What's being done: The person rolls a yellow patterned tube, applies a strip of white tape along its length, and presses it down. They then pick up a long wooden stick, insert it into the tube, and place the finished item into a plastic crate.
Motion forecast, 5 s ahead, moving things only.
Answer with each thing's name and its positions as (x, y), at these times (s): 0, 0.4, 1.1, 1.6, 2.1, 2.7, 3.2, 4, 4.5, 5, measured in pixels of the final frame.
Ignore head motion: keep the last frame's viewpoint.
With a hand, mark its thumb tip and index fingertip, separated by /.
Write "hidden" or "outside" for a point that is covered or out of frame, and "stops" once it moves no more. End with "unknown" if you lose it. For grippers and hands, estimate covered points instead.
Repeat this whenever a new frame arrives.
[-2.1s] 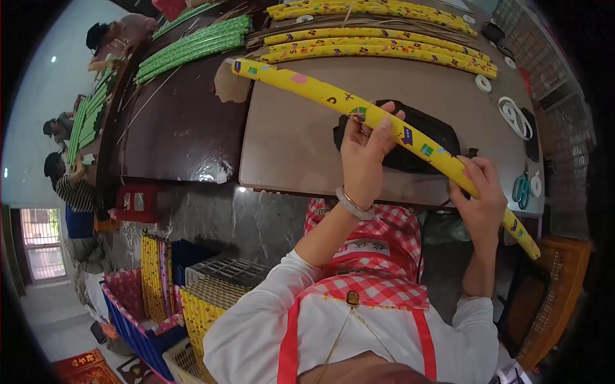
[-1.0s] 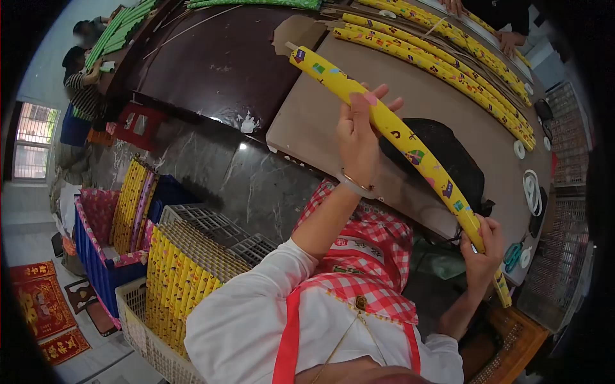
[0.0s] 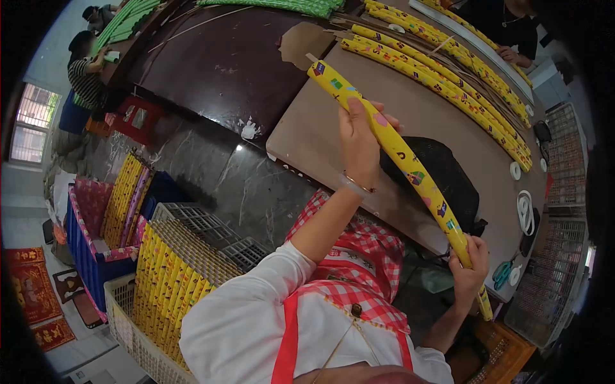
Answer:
yellow patterned paper tube: (411, 168) (413, 168) (412, 168) (414, 176) (432, 181) (433, 203) (430, 205) (427, 198) (423, 193) (425, 191)
left hand: (346, 101)/(369, 97) (320, 90)/(350, 84) (313, 85)/(345, 77) (293, 84)/(338, 74) (376, 149)/(414, 137) (395, 147)/(414, 166) (391, 152)/(405, 174) (395, 158)/(405, 178) (393, 152)/(403, 172) (392, 153)/(402, 170)
right hand: (455, 253)/(465, 235) (456, 253)/(466, 238) (461, 258)/(472, 242) (461, 260)/(472, 245) (466, 247)/(479, 227) (446, 231)/(464, 205) (432, 220)/(430, 208) (439, 219)/(444, 214) (435, 216)/(435, 213) (434, 215)/(446, 211)

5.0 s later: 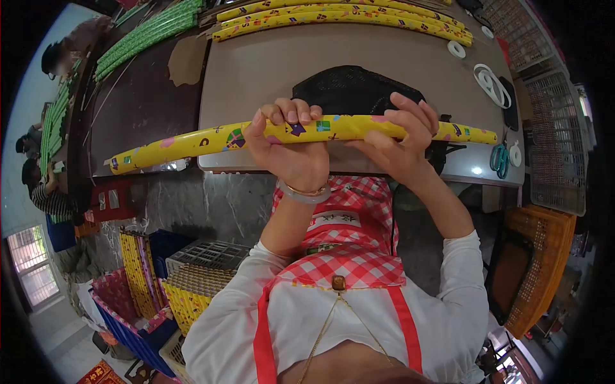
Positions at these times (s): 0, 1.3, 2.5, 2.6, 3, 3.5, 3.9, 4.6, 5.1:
yellow patterned paper tube: (319, 128) (324, 111) (333, 68) (340, 53) outside outside (331, 0) outside outside
left hand: (255, 117)/(278, 124) (365, 129)/(352, 97) (297, 62)/(310, 68) (311, 41)/(323, 52) (355, 17)/(356, 22) (219, 189)/(219, 184) (242, 233)/(241, 231) (250, 225)/(250, 222) (245, 213)/(246, 210)
right hand: (357, 143)/(358, 133) (391, 142)/(393, 111) (454, 104)/(463, 76) (430, 85)/(428, 56) (423, 16)/outside (418, 7)/outside (408, 7)/outside (270, 29)/(256, 24) (275, 23)/(257, 26)

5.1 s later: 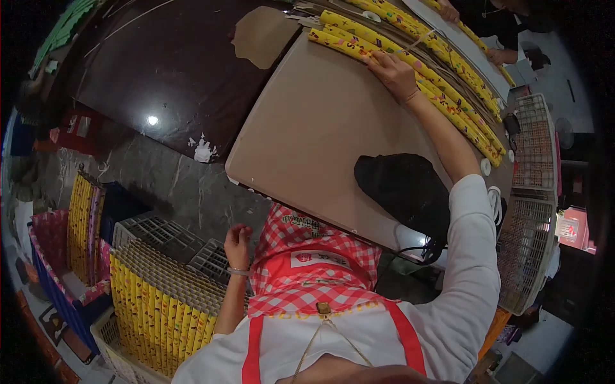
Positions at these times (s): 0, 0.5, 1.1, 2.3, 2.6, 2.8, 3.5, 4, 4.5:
yellow patterned paper tube: hidden hidden hidden (245, 354) (252, 333) (231, 319) (213, 197) (299, 125) (388, 135)
left hand: (242, 229)/(243, 225) (239, 233)/(240, 230) (200, 290)/(196, 290) (235, 356)/(244, 354) (239, 341)/(241, 336) (220, 338)/(219, 331) (207, 306)/(201, 278) (425, 237)/(427, 202) (442, 231)/(457, 220)
right hand: (378, 66)/(364, 56) (380, 68)/(369, 65) (456, 103)/(448, 88) (515, 168)/(489, 131) (434, 138)/(430, 104) (450, 149)/(428, 121) (249, 304)/(220, 314) (464, 223)/(479, 212) (483, 228)/(496, 226)

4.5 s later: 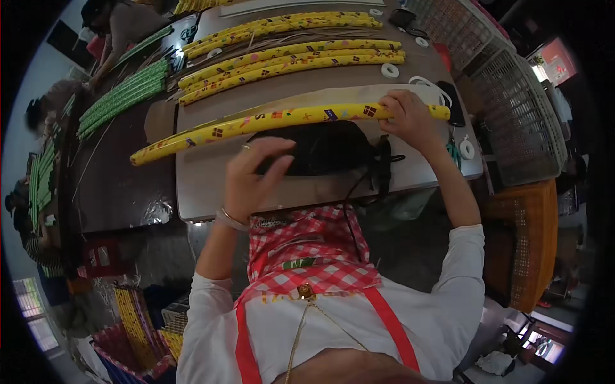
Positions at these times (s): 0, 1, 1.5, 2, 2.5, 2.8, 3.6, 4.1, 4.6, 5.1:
yellow patterned paper tube: (293, 117) (296, 111) (298, 119) (306, 120) (301, 123) stops
white tape roll: (467, 149) (467, 149) (467, 149) (467, 149) (467, 149) (466, 144) (255, 95) (250, 106) (244, 111) (239, 121)
left hand: (281, 155)/(286, 136) (238, 126)/(238, 118) (244, 134)/(242, 123) (241, 137)/(251, 120) (239, 137)/(253, 121) (241, 136)/(251, 123) (247, 136)/(250, 127) (249, 136)/(248, 122) (230, 108)/(231, 112) (211, 119)/(212, 123)
right hand: (385, 117)/(385, 102) (376, 112)/(375, 99) (382, 118)/(383, 104) (386, 119)/(389, 106) (455, 137)/(461, 133) (461, 147)/(468, 149) (265, 80)/(252, 94) (258, 90)/(246, 104) (253, 96)/(246, 106) (242, 110)/(241, 118)

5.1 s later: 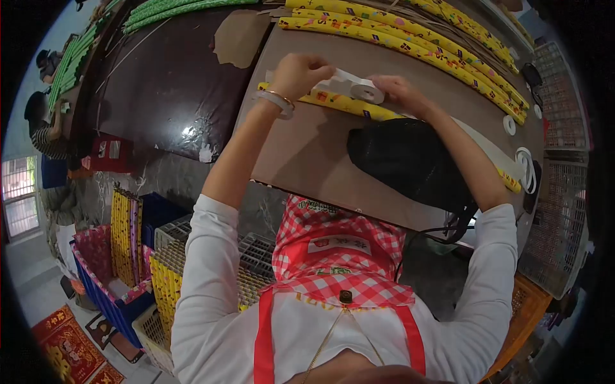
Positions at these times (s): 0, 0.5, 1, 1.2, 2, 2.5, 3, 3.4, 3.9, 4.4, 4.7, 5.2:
white tape roll: (367, 93) (364, 88) (361, 84) (363, 82) (365, 82) (366, 82) (368, 80) (374, 84) (375, 79) (365, 78) (362, 77) hidden
left hand: (329, 68)/(323, 72) (275, 69)/(271, 69) (272, 67)/(267, 69) (272, 67)/(267, 69) (274, 68)/(268, 69) (272, 68)/(269, 70) (273, 70)/(271, 72) (273, 69)/(271, 71) (273, 68)/(271, 70) stops
right hand: (374, 81)/(362, 86) (356, 77)/(361, 93) (360, 75)/(370, 94) (362, 73)/(371, 91) (360, 73)/(364, 90) (359, 74)/(365, 91) (358, 73)/(368, 90) (364, 73)/(375, 92) (366, 79)/(384, 86) (366, 81)/(381, 87) (365, 81)/(378, 85) (361, 81)/(377, 84)

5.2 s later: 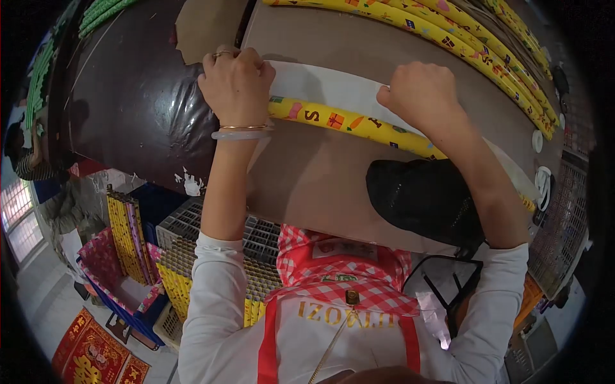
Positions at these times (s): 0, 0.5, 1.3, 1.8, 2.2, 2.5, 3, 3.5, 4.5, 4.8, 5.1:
white tape roll: hidden hidden hidden hidden hidden (424, 99) (476, 137) (517, 167) (501, 182) (472, 183) (445, 193)
left hand: (257, 66)/(254, 65) (263, 65)/(250, 63) (261, 65)/(227, 64) (346, 72)/(342, 62) (367, 75)/(363, 66) (367, 76)/(362, 66) (378, 84)/(362, 73) (381, 89)/(364, 79) (367, 85)/(365, 76) (371, 91)/(361, 87) (361, 144)/(345, 159)
right hand: (389, 88)/(409, 93) (398, 91)/(406, 93) (388, 89)/(405, 92) (392, 89)/(406, 86) (396, 86)/(414, 86) (405, 85)/(425, 93) (474, 119)/(483, 136) (503, 162)/(515, 160) (481, 210)/(504, 194) (457, 218)/(481, 205) (437, 221)/(456, 216)

